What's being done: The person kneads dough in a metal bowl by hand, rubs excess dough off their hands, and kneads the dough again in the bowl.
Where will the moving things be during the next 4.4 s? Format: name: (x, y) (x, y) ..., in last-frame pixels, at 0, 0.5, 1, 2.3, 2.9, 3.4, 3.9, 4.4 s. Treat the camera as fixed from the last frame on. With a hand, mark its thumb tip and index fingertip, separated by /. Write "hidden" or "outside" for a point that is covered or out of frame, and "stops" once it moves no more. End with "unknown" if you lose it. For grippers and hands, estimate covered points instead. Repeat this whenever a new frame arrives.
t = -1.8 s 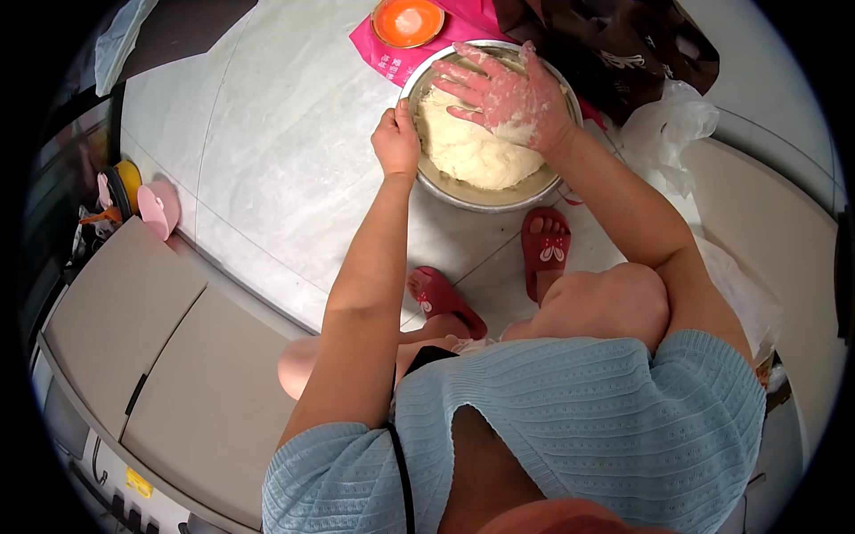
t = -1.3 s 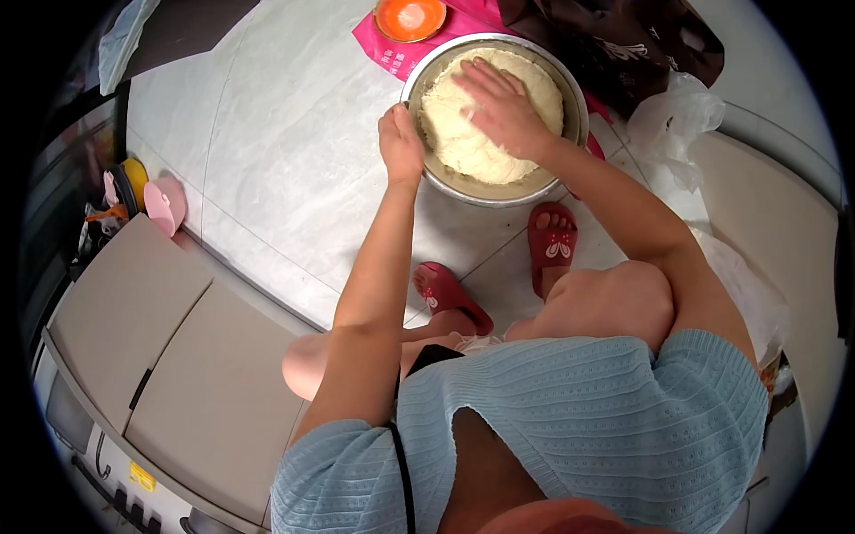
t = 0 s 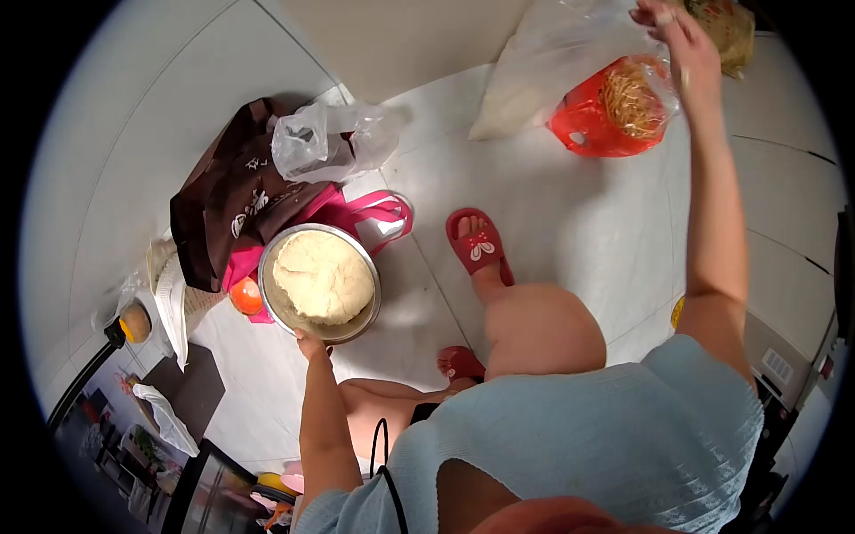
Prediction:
metal mixing bowl: (319, 284) (321, 286) (322, 291) (331, 271) (331, 263) (320, 280) stops
translucent plastic bag of flour: (554, 69) (537, 67) (513, 119) (470, 151) (428, 156) stops
left hand: (294, 326)/(308, 328) (295, 327)/(305, 330) (296, 327)/(304, 330) (295, 324)/(303, 334) (296, 326)/(304, 331) (296, 347)/(295, 342) (307, 342)/(311, 325) (310, 320)/(312, 310)
right hand: (657, 14)/(642, 11) (519, 47)/(527, 52) (473, 82)/(482, 84) (500, 107)/(504, 102) (387, 76)/(420, 116) (269, 331)/(275, 343) (293, 315)/(274, 310) (291, 267)/(266, 286)

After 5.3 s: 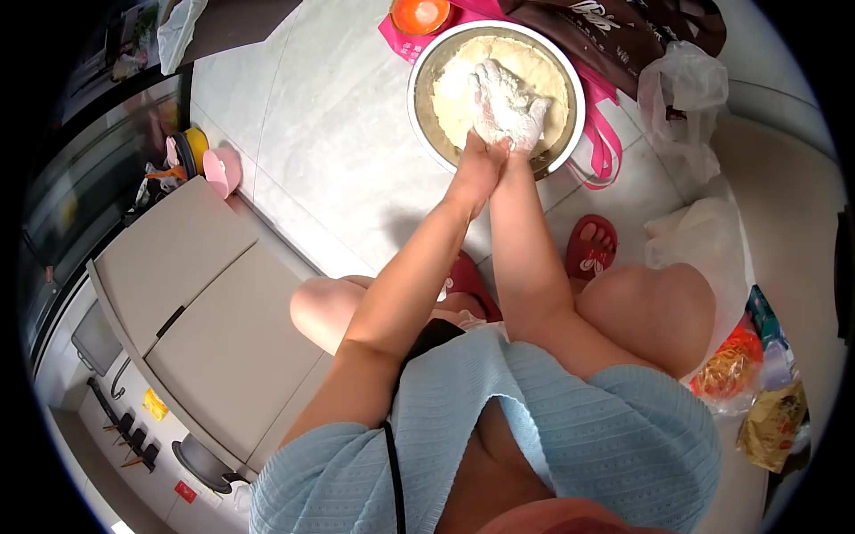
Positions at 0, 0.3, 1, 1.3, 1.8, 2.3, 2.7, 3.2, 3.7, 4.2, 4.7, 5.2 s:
left hand: (508, 139)/(497, 125) (507, 121)/(488, 126) (468, 116)/(480, 121) (482, 104)/(480, 112) (483, 91)/(457, 84) (508, 107)/(489, 103) (479, 64)/(458, 74) (516, 111)/(497, 94) (500, 59)/(483, 85) (496, 85)/(476, 94) (453, 73)/(479, 76) (467, 95)/(486, 93)
right hand: (554, 97)/(499, 66) (548, 102)/(494, 75) (544, 103)/(485, 79) (540, 107)/(484, 81) (529, 94)/(480, 73) (523, 87)/(486, 72) (510, 88)/(463, 78) (519, 79)/(488, 70) (479, 79)/(482, 69) (464, 99)/(470, 70) (478, 86)/(474, 79) (510, 84)/(495, 90)

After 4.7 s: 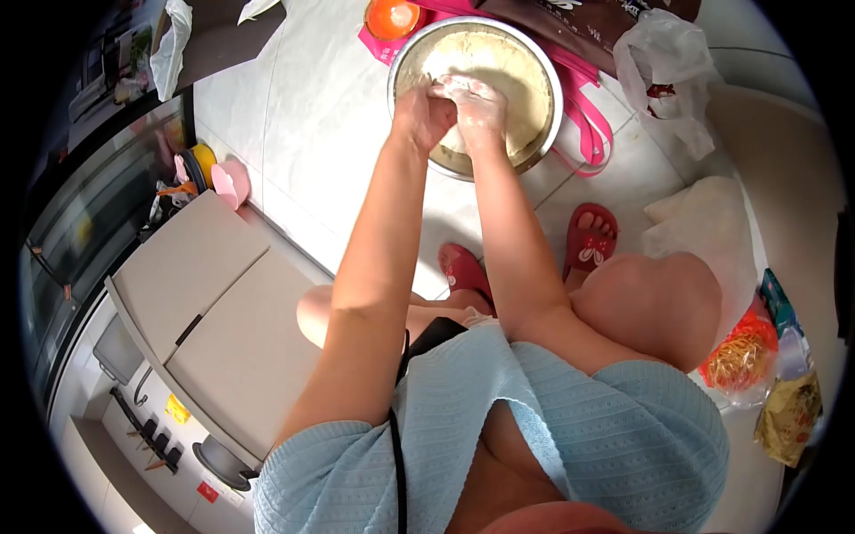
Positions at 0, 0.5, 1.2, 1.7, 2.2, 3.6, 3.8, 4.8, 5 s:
left hand: (426, 74)/(453, 74) (439, 94)/(458, 90) (436, 74)/(449, 74) (450, 99)/(465, 94) (467, 106)/(466, 93) (467, 115)/(469, 102) (457, 101)/(449, 100) (452, 60)/(448, 76) (440, 66)/(448, 84)
right hand: (446, 84)/(443, 78) (482, 78)/(469, 85) (454, 87)/(455, 73) (470, 89)/(469, 88) (483, 89)/(469, 94) (518, 96)/(466, 77) (512, 96)/(456, 77) (488, 85)/(447, 75) (479, 84)/(440, 75)

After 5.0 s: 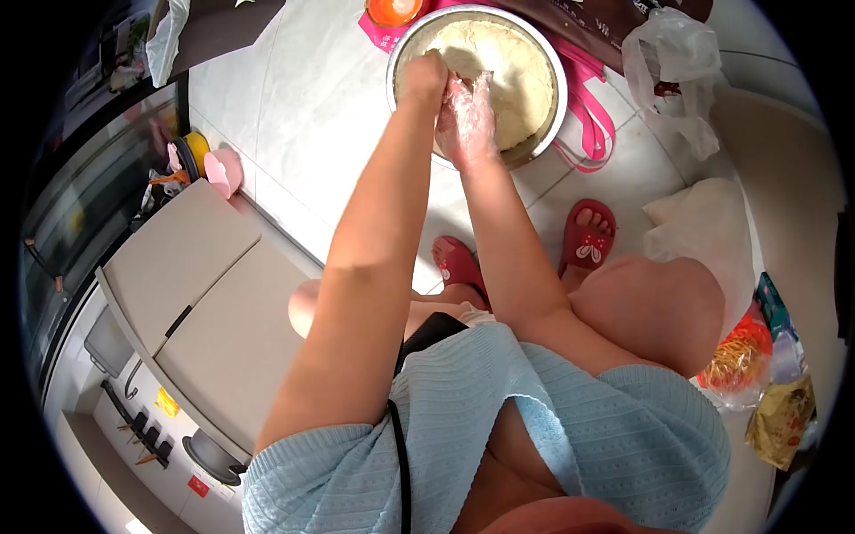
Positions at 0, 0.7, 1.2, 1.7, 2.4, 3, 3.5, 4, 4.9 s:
left hand: (442, 55)/(449, 73) (478, 114)/(484, 94) (468, 85)/(462, 93) (488, 112)/(478, 117) (492, 110)/(477, 90) (471, 61)/(480, 77) (464, 82)/(457, 84) (441, 81)/(433, 90) (447, 109)/(450, 106)
right hand: (482, 73)/(441, 63) (536, 80)/(487, 51) (529, 86)/(475, 59) (521, 85)/(470, 62) (505, 77)/(476, 58) (469, 76)/(452, 77) (450, 69)/(467, 60) (432, 103)/(434, 65) (424, 86)/(421, 80)

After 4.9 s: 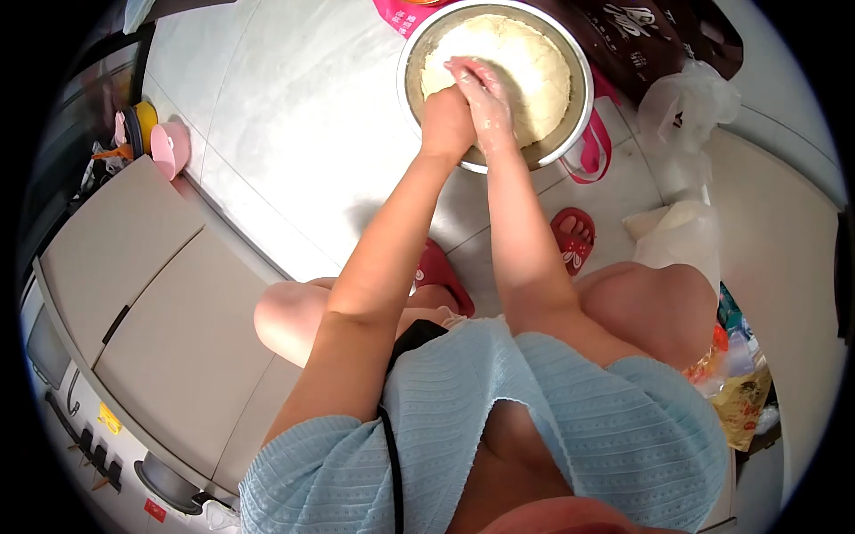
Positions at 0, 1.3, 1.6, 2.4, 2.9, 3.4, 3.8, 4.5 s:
lump of pale dough: (505, 77) (505, 77) (498, 82) (504, 83) (509, 85) (494, 88) (502, 98) (498, 98)
left hand: (476, 101)/(477, 98) (423, 68)/(419, 58) (410, 55)/(408, 68) (402, 67)/(404, 74) (397, 74)/(398, 75) (398, 83)/(399, 85) stops
right hand: (460, 71)/(454, 64) (505, 69)/(506, 57) (482, 67)/(486, 64) (462, 95)/(467, 86) (451, 109)/(459, 101) (479, 98)/(482, 93) (480, 99)/(491, 97) (470, 75)/(486, 68)

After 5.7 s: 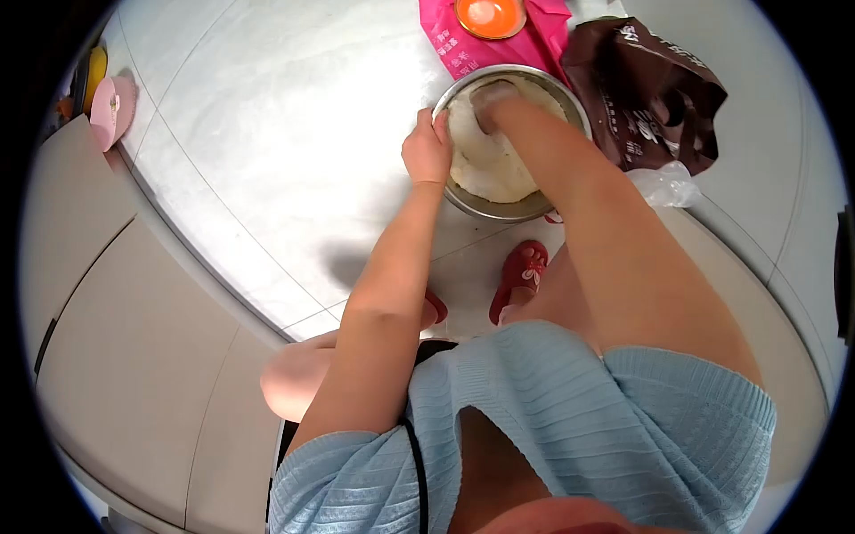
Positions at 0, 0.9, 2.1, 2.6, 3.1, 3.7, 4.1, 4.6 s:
right hand: (484, 118)/(483, 116) (479, 151)/(476, 148) (480, 167)/(480, 163) (500, 142)/(502, 135) (489, 148)/(494, 139) (501, 165)/(501, 165) (523, 141)/(530, 139) (505, 135)/(513, 131)

